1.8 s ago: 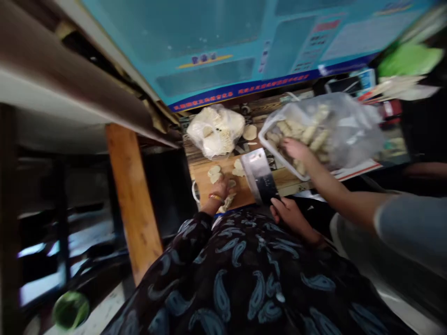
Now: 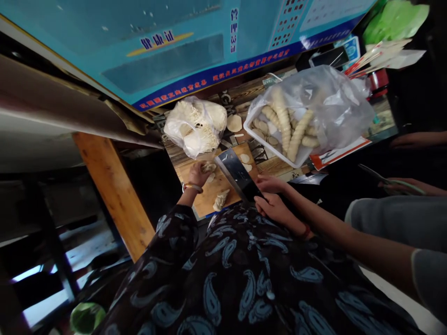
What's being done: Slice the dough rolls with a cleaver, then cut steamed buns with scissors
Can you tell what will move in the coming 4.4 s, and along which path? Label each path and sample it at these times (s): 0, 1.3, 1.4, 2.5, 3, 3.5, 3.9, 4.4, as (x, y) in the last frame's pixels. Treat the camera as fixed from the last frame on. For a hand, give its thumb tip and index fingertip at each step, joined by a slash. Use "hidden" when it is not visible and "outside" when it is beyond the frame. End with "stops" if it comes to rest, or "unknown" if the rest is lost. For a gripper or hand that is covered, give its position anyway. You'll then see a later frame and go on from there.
steel cleaver: (238, 176) (284, 138) (283, 137) hidden hidden (277, 143) (262, 154) (258, 153)
left hand: (209, 173)/(205, 165) (242, 177)/(243, 177) (246, 172)/(246, 170) (247, 171)/(245, 167) (245, 159)/(243, 156) (225, 179)/(219, 174) (203, 183)/(200, 175) unknown
right hand: (253, 198)/(260, 210) (297, 160)/(302, 174) (299, 157)/(304, 171) unknown

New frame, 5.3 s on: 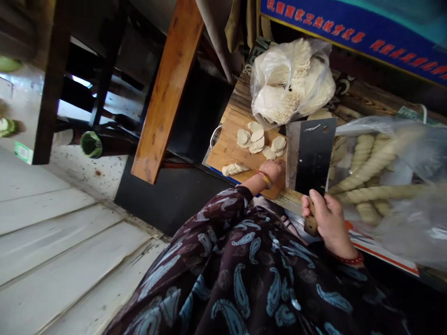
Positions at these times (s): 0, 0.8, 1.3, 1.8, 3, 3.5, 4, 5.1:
steel cleaver: (310, 159) (286, 157) (293, 155) (290, 145) (254, 164) (254, 161) (247, 172) (246, 170)
small round dough slice: (279, 163) (244, 133) hidden hidden hidden hidden hidden hidden
left hand: (280, 170)/(281, 171) (243, 136)/(243, 134) (231, 173)/(232, 161) (237, 175)/(237, 165) (237, 175)/(241, 168) (237, 175)/(242, 168) unknown
right hand: (310, 192)/(306, 206) (287, 189)/(285, 204) (292, 188)/(289, 203) (297, 178)/(298, 192) (273, 183)/(267, 170) (272, 179)/(266, 168) (270, 186)/(265, 175) (270, 181)/(264, 172)

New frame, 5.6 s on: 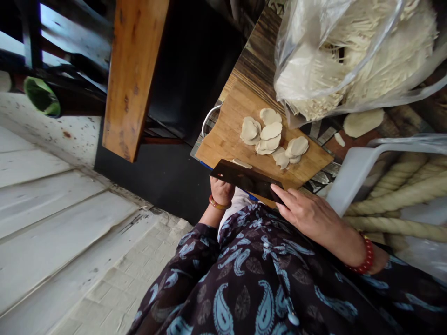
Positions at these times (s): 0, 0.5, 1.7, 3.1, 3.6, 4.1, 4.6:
steel cleaver: (247, 181) (245, 180) (242, 175) (241, 171) (247, 176) (242, 181) (241, 178)
right hand: (279, 204)/(271, 187) (277, 202)/(269, 186) (271, 196)/(265, 181) (271, 189)/(264, 175) (281, 199)/(271, 182) (277, 204)/(268, 187) (274, 201)/(265, 185)

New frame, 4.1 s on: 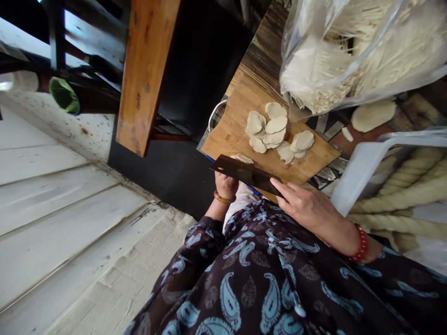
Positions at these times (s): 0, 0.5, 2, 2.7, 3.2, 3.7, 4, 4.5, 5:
steel cleaver: (246, 173) (245, 171) (234, 164) (247, 163) (241, 175) (240, 173) (239, 171) (236, 170) (233, 167)
right hand: (280, 197)/(271, 180) (276, 193)/(269, 179) (262, 182)/(257, 168) (276, 186)/(270, 172) (276, 197)/(267, 180) (271, 194)/(265, 179) (270, 193)/(263, 178) (265, 188)/(259, 174) (262, 186)/(257, 173)

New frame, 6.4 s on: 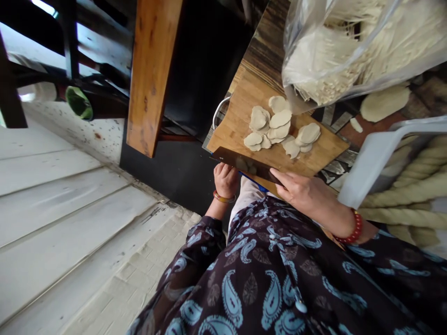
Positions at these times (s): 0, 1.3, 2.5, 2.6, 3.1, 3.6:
steel cleaver: (244, 165) (238, 168) (227, 161) (227, 161) (249, 155) (243, 169)
right hand: (278, 184)/(270, 171) (267, 188)/(262, 174) (253, 180)/(252, 167) (252, 180)/(252, 167) (274, 176)/(270, 164) (277, 188)/(269, 171)

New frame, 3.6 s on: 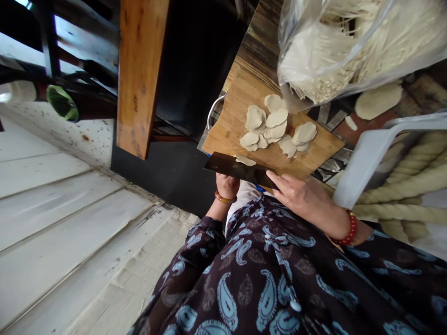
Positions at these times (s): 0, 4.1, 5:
steel cleaver: (240, 170) (316, 133) (250, 175)
left hand: (238, 172)/(240, 175) (231, 156)/(232, 151) (240, 173)/(242, 175)
right hand: (274, 189)/(266, 172) (329, 185)/(329, 202) (277, 200)/(275, 182)

